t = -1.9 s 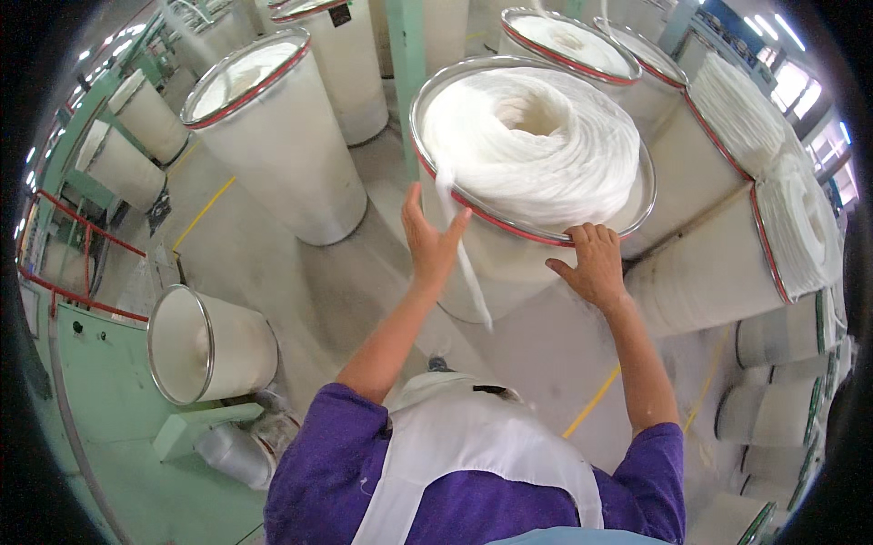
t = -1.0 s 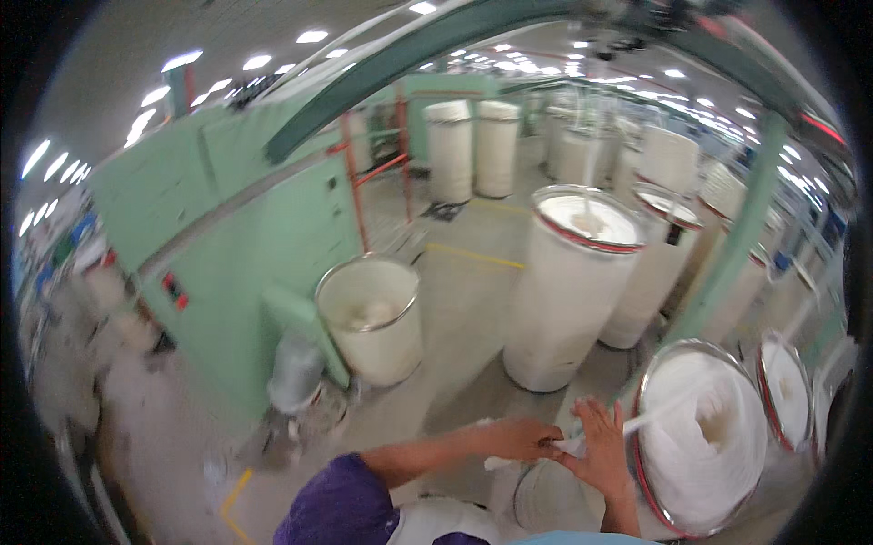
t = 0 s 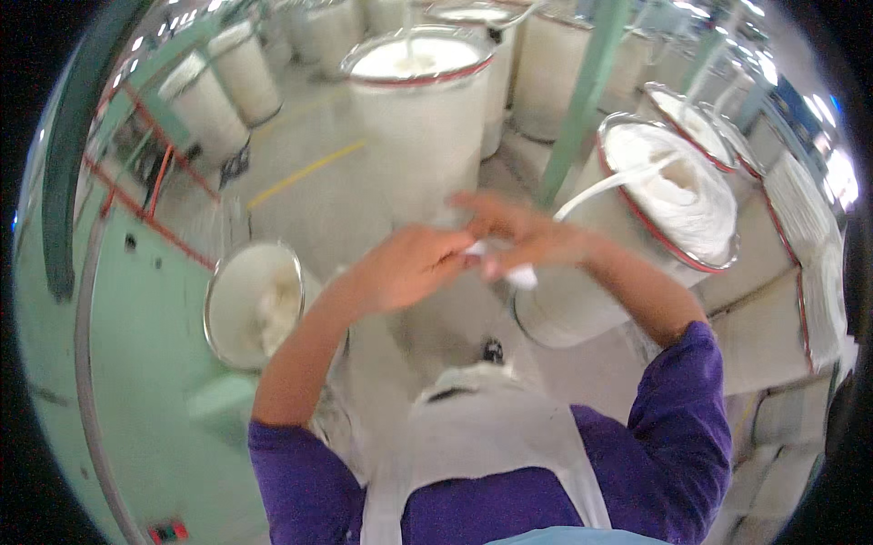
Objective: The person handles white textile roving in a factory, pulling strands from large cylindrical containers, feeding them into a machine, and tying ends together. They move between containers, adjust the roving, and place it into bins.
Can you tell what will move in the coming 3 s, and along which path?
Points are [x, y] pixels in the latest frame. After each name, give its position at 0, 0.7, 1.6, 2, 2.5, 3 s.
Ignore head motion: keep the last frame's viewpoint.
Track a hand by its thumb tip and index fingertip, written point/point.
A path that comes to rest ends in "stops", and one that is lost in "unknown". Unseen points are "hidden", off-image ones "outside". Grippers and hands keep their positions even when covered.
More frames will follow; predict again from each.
white roving strand: [505, 266] hidden hidden hidden hidden [39, 200]

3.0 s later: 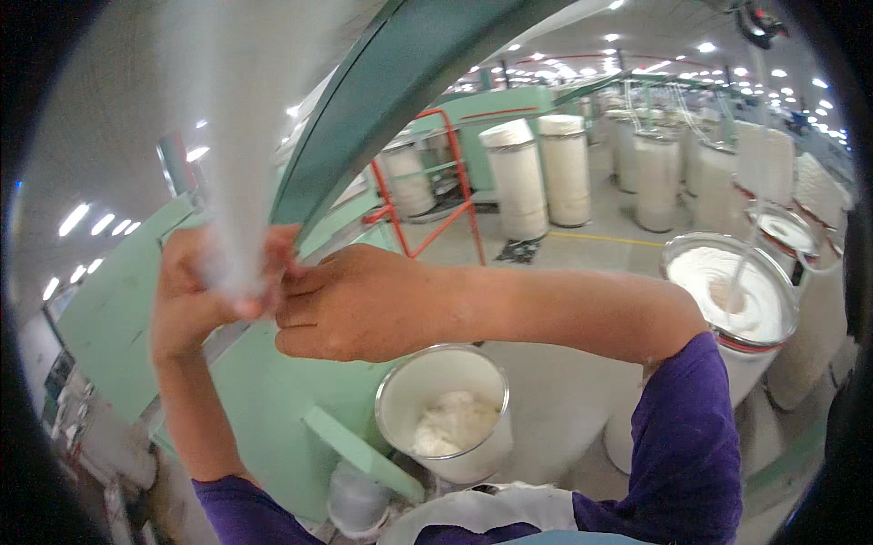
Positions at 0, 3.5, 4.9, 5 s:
white roving strand: [239, 232] [392, 174] [382, 111] [366, 112]
left hand: [247, 332]/[274, 235] [376, 119]/[366, 112] [376, 126]/[386, 126] [362, 128]/[373, 127]
right hand: [317, 337]/[315, 332] [530, 207]/[528, 208] [363, 123]/[372, 130] [360, 109]/[370, 116]

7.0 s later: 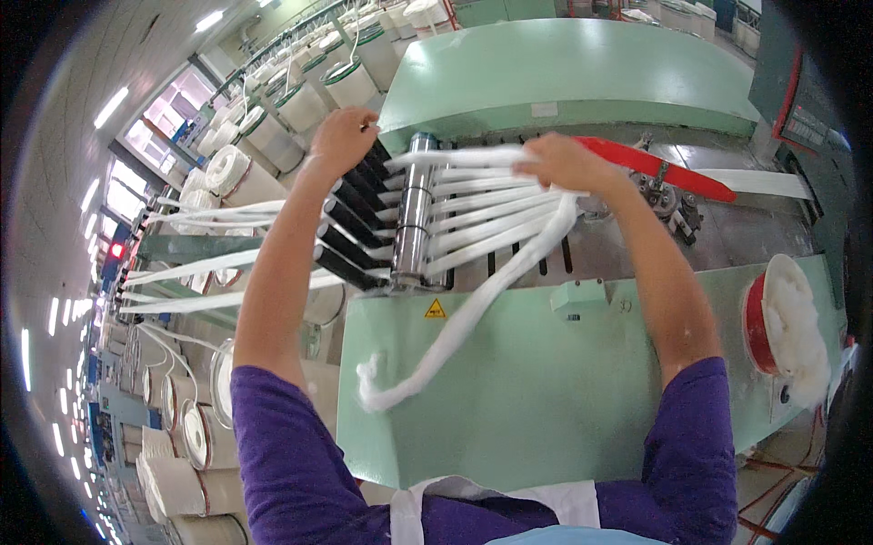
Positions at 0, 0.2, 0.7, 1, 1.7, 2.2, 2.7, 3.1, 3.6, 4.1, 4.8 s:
white roving strand: [511, 270] [506, 275] [512, 275] [509, 278] [506, 271] [514, 263] [515, 277] [512, 275] [513, 274] [553, 270] [675, 217]
chrome roller with blue end: [421, 157] [421, 157] [421, 157] [421, 157] [421, 157] [421, 155] [452, 131] [423, 131] [420, 160] stops
left hand: [373, 129]/[373, 121] [396, 127]/[395, 125] [397, 142]/[393, 138] [401, 64]/[396, 76] [334, 319]/[333, 309] [434, 152]/[407, 146] [459, 153]/[428, 140] [438, 133]/[404, 142] [435, 146]/[406, 148] [519, 224]/[483, 170] [591, 263]/[587, 215]
right hand: [512, 168]/[526, 169] [492, 203]/[507, 204] [502, 186]/[517, 189] [508, 172]/[527, 177] [552, 94]/[537, 94] [550, 84]/[534, 79] [543, 100]/[540, 105] [535, 119]/[525, 122] [525, 135]/[525, 145] [563, 139]/[568, 132] [735, 61]/[724, 32]

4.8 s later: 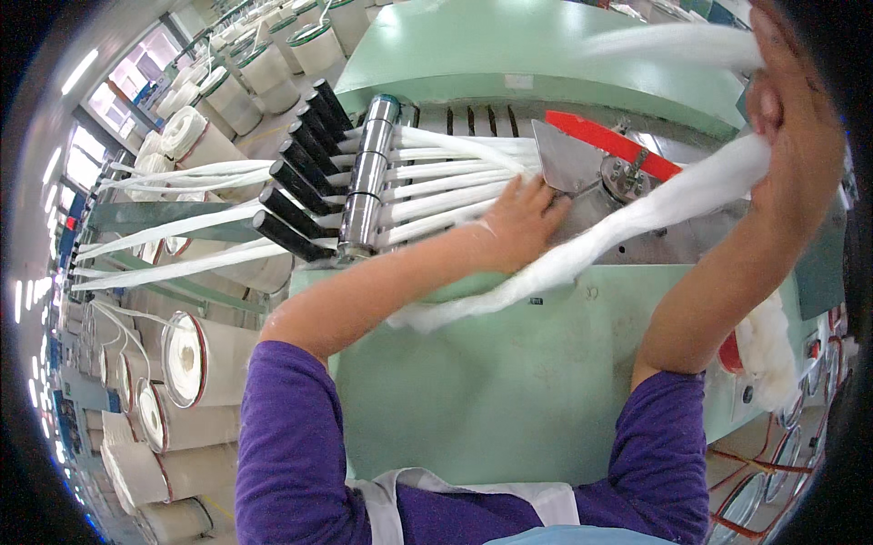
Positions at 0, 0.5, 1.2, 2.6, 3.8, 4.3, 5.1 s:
white roving strand: [655, 207] [711, 297] [608, 390] [691, 390] [687, 410] stops
left hand: [555, 243]/[554, 193] [519, 458]/[540, 419] [544, 417]/[560, 348] [692, 431]/[696, 431] [688, 431]/[698, 431] stops
right hand: [749, 65]/[740, 36] [832, 247]/[833, 163] [804, 430]/[814, 410] [810, 352]/[817, 330] [810, 355]/[814, 341] stops

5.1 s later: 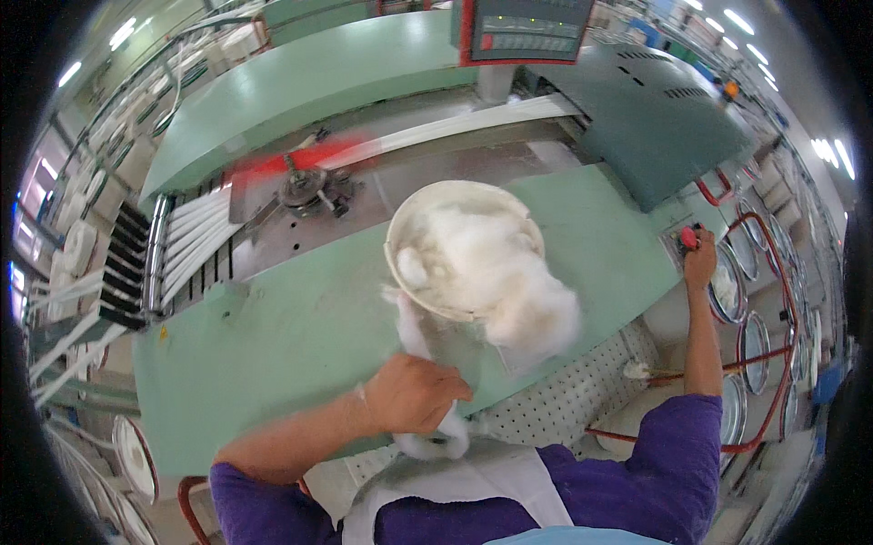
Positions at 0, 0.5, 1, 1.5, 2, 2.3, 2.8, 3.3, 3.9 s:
white roving strand: [423, 381] [443, 405] [386, 518] outside outside outside outside outside [282, 528]
left hand: [440, 401]/[464, 398] [476, 396]/[465, 382] [367, 508]/[380, 503] outside outside [514, 544]/[516, 540] outside outside outside
right hand: [697, 247]/[696, 232] [697, 228]/[698, 216] [498, 392]/[494, 384] outside outside outside outside outside [281, 523]/[290, 528]

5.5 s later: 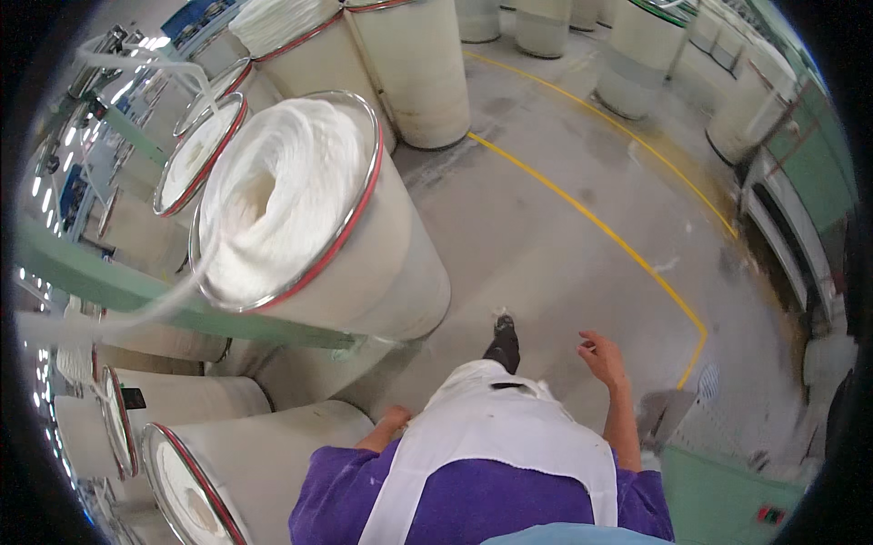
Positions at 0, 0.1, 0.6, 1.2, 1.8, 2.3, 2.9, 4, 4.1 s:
coil of white roving: [199, 153] [199, 153] [199, 153] [199, 153] [199, 153] [206, 168] stops
white roving tail end: hidden hidden hidden hidden hidden hidden [260, 111] [249, 130] [249, 130]
left hand: [409, 417]/[407, 418] [424, 380]/[422, 383] [457, 212]/[454, 214] [388, 165]/[383, 168] [236, 123]/[226, 134] [235, 126]/[236, 138] [284, 86]/[277, 94] [241, 137]/[242, 148] [251, 141]/[249, 152]
right hand: [585, 355]/[588, 341] [589, 311]/[591, 298] [608, 207]/[607, 202] [405, 89]/[398, 89] [314, 91]/[309, 98] [243, 120]/[243, 126] [228, 125]/[210, 133] stops

